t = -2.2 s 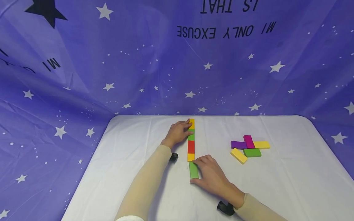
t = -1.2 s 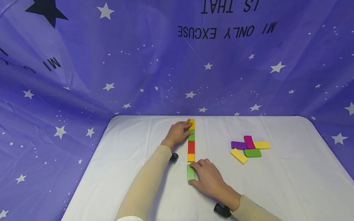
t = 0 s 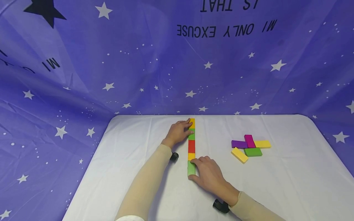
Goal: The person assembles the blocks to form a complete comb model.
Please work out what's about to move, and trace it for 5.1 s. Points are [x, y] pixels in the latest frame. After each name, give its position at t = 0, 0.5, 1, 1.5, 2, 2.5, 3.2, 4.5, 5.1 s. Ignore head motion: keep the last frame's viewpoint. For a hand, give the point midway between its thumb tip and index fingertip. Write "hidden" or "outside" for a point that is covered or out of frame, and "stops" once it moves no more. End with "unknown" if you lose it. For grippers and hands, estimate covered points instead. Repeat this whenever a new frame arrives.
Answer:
pale yellow rectangular block: [240, 155] [240, 155] [240, 155] [240, 155] [240, 155] [239, 156] [237, 157] [236, 160] [228, 162]
right hand: [189, 171] [202, 157] [224, 150] [235, 153] [242, 157] [241, 160] [235, 159] [234, 161] [225, 164]

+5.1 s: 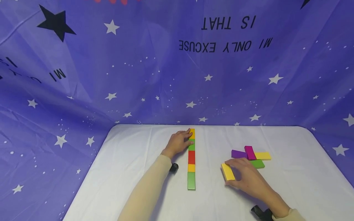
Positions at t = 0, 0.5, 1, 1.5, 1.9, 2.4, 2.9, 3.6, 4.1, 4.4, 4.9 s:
pale yellow rectangular block: [228, 172] [218, 177] [206, 185] [197, 193] [194, 197] stops
right hand: [225, 174] [215, 180] [203, 188] [194, 195] [190, 200] [188, 203] [188, 203] [192, 202] [193, 199] [203, 182] [225, 161]

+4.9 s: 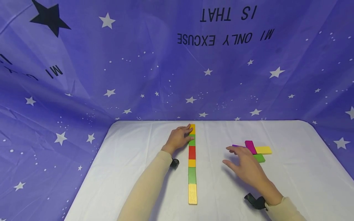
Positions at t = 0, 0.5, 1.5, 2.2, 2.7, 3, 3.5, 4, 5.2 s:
purple rectangular block: [238, 146] [238, 146] [233, 147] [232, 147] [232, 145] [230, 143] [225, 137] [218, 133] [205, 127]
right hand: [225, 156] [235, 155] [234, 149] [233, 147] [232, 145] [231, 142] [224, 136] [218, 133] [204, 126]

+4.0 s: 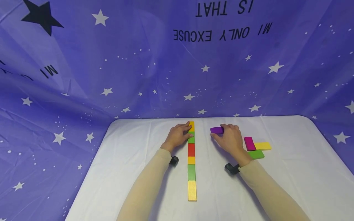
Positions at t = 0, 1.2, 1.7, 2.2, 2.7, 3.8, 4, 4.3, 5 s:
purple rectangular block: [217, 130] [204, 124] [201, 123] stops
right hand: [217, 130] [203, 124] [200, 122] [200, 123] [201, 123] [211, 122] [216, 125] [226, 128] [247, 139]

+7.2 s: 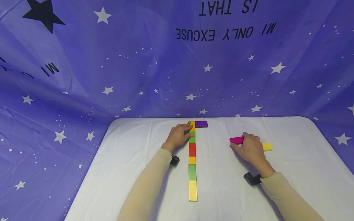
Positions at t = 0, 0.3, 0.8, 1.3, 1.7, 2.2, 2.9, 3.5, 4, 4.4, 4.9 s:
magenta rectangular block: [237, 141] [237, 140] [232, 136] [224, 133] [216, 132] [210, 133] [203, 132] stops
right hand: [239, 140] [238, 141] [234, 136] [225, 133] [217, 133] [210, 133] [203, 133] [205, 132] [205, 131] [207, 131] [218, 131]

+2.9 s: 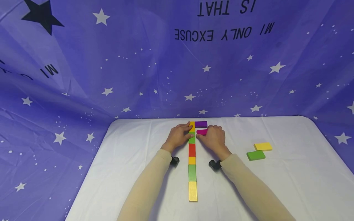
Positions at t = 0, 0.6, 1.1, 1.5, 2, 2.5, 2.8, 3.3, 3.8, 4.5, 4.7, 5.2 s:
right hand: [202, 134] [204, 132] [204, 132] [207, 131] [218, 131] [235, 136] [246, 141] [257, 151] [257, 155] [257, 157] [257, 158] [254, 154]

